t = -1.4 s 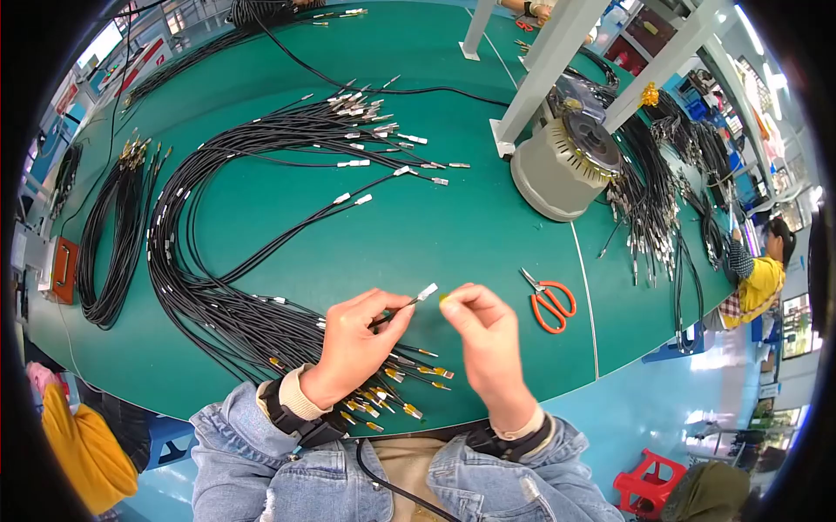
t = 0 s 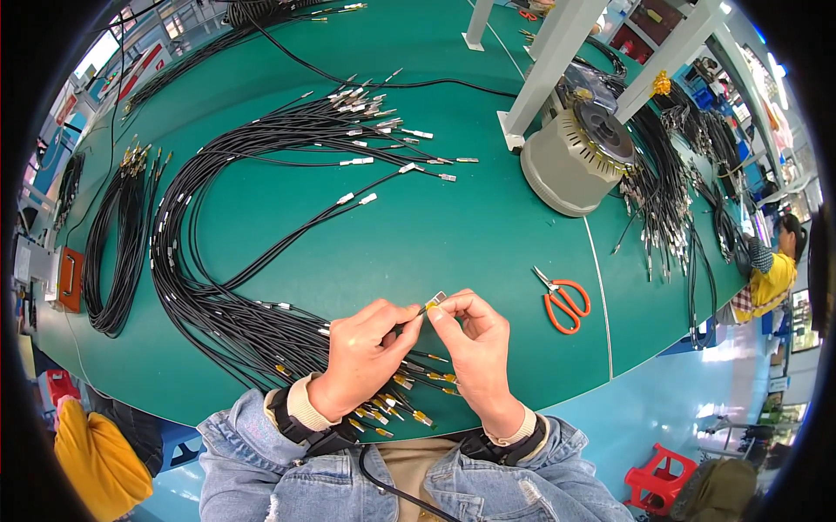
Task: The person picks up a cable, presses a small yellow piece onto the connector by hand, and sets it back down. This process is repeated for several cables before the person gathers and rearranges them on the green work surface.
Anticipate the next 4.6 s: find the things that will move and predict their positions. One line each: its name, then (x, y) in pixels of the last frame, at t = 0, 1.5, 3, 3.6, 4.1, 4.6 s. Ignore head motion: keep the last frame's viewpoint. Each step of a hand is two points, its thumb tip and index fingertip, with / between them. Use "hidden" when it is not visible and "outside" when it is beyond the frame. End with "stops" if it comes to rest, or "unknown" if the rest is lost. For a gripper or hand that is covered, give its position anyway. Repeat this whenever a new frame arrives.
black cable with metal connector: (418, 312) (410, 306) (402, 316) (430, 323) (389, 322) (389, 322)
black cable with metal connector: (311, 226) (311, 226) (311, 226) (311, 226) (338, 213) (354, 283)
small yellow tape piece: (431, 307) (422, 302) (414, 311) (436, 331) (452, 346) (452, 346)
left hand: (417, 321)/(415, 311) (408, 313)/(411, 298) (394, 307)/(407, 337) (433, 331)/(433, 336) (334, 226)/(329, 221) (344, 280)/(335, 271)
right hand: (432, 311)/(434, 312) (428, 319)/(428, 309) (419, 315)/(414, 312) (449, 326)/(442, 321) (488, 326)/(481, 310) (586, 247)/(579, 237)

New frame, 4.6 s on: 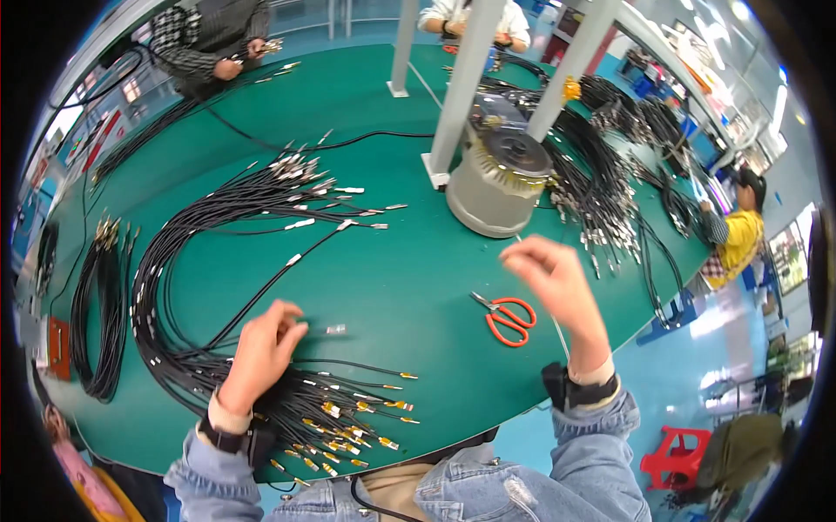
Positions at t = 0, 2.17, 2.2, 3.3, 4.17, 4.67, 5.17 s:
black cable with metal connector: (311, 331) (322, 348) (324, 348) (322, 337) (310, 340) stops
small yellow tape piece: hidden (390, 345) (394, 346) (386, 313) (331, 335) stops
left hand: (303, 331)/(293, 323) (333, 349)/(331, 344) (338, 355)/(335, 350) (333, 335)/(330, 328) (323, 347)/(319, 340) (323, 347)/(319, 341) unknown
right hand: (514, 264)/(507, 257) (389, 339)/(385, 340) (395, 344)/(392, 346) (395, 315)/(389, 315) (334, 341)/(333, 343) stops

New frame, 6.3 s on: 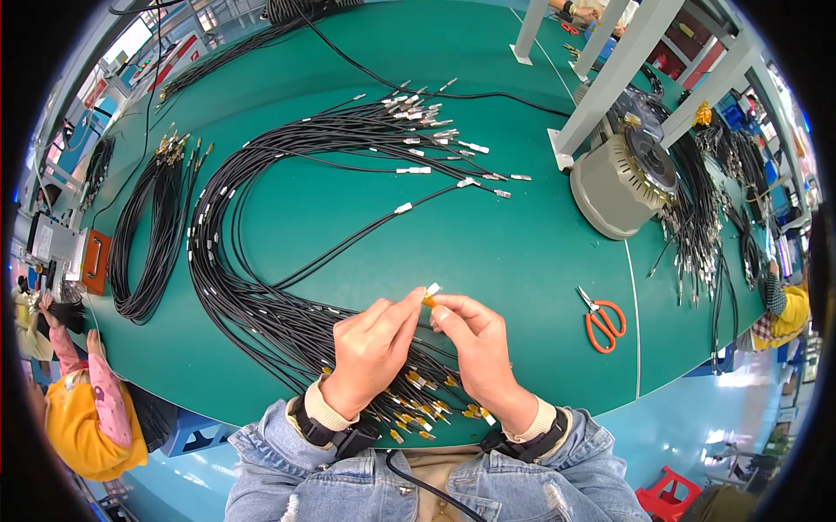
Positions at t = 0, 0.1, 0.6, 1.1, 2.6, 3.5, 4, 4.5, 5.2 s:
black cable with metal connector: (421, 305) (420, 305) (419, 304) (418, 311) (442, 336) (471, 339) (471, 339) (471, 339) hidden
black cable with metal connector: (353, 236) (353, 236) (353, 236) (353, 236) hidden (369, 238) (388, 274) (414, 297) (428, 315)
small yellow tape piece: (428, 301) (427, 302) (428, 299) (428, 306) hidden (519, 353) stops
small yellow tape piece: hidden hidden hidden hidden hidden hidden (662, 198) (568, 267) (444, 314)
left hand: (412, 310)/(422, 290) (411, 309)/(418, 289) (416, 308)/(413, 300) (413, 312)/(411, 313) (445, 339)/(442, 328) (363, 241)/(357, 247) (389, 282)/(386, 282) (412, 308)/(408, 299) (425, 321)/(424, 311)
right hand: (435, 312)/(430, 310) (437, 314)/(429, 312) (434, 312)/(432, 313) (431, 314)/(429, 315) (458, 331)/(450, 330) (641, 255)/(635, 249) (669, 192)/(663, 198) (576, 272)/(573, 273) (443, 321)/(447, 320)

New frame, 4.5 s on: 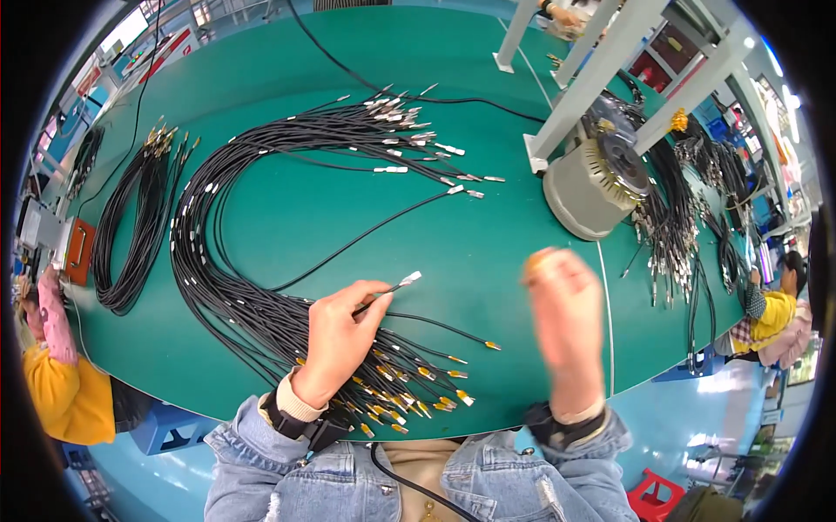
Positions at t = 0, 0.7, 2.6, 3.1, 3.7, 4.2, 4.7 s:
black cable with metal connector: (387, 291) (393, 300) (397, 304) (397, 307) stops
small yellow tape piece: (536, 261) (416, 309) (411, 307) (407, 307) stops
left hand: (384, 300)/(380, 292) (396, 313)/(394, 303) (397, 317)/(395, 306) (392, 318)/(407, 298) (395, 313)/(391, 302) (391, 314)/(391, 311) (390, 311)/(391, 318)
right hand: (543, 265)/(541, 267) (414, 313)/(417, 312) (410, 310)/(412, 312) (409, 315)/(411, 314) (408, 315)/(406, 316) stops

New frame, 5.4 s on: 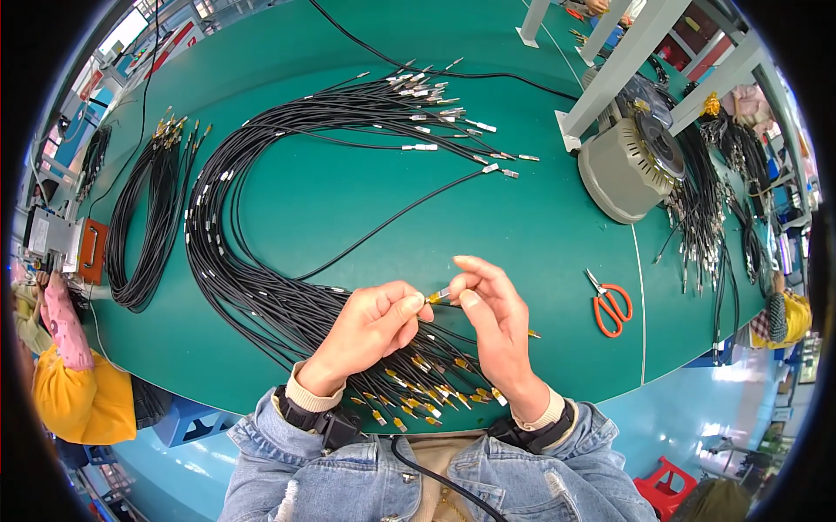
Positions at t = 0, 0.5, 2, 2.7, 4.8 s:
black cable with metal connector: (425, 301) (433, 310) (513, 326) (513, 326) hidden
black cable with metal connector: (410, 205) (410, 205) (471, 185) (529, 250) (476, 307)
small yellow tape piece: (434, 298) (439, 303) (527, 332) (527, 332) hidden
small yellow tape piece: hidden hidden hidden (677, 180) (487, 296)
left hand: (419, 296)/(427, 321) (440, 310)/(438, 302) (456, 190)/(451, 173) (518, 250)/(516, 244) (473, 311)/(476, 298)
right hand: (454, 293)/(448, 287) (451, 302)/(445, 297) (676, 216)/(668, 211) (680, 181)/(675, 184) (488, 305)/(487, 308)

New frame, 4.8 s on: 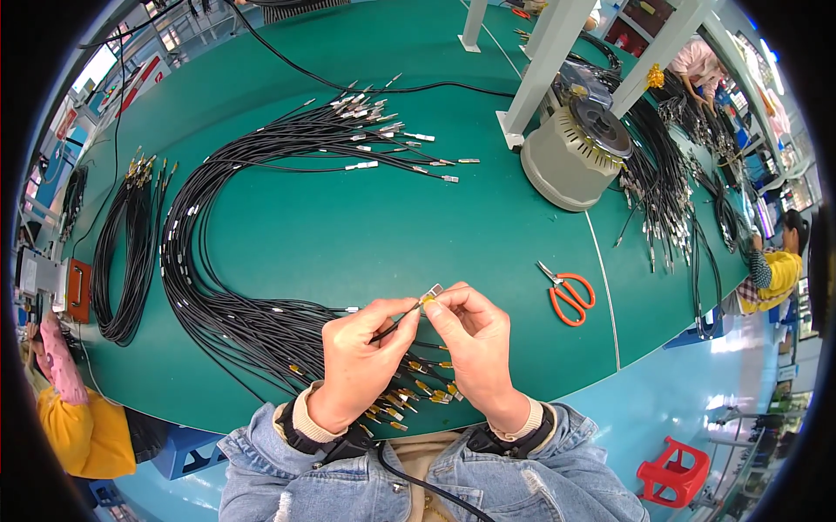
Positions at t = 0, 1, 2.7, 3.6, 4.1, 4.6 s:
black cable with metal connector: (411, 309) (410, 304) (407, 324) (475, 321) (430, 326) hidden
small yellow tape piece: (427, 299) (419, 297) (417, 316) (456, 335) (477, 345) hidden
left hand: (414, 314)/(415, 302) (403, 311)/(411, 287) (401, 308)/(405, 349) (470, 340)/(456, 336) (245, 270)/(234, 250) (292, 320)/(288, 295)
right hand: (429, 307)/(428, 310) (430, 322)/(420, 309) (423, 319)/(419, 314) (477, 329)/(475, 328) (500, 354)/(496, 329) (462, 370)/(449, 351)

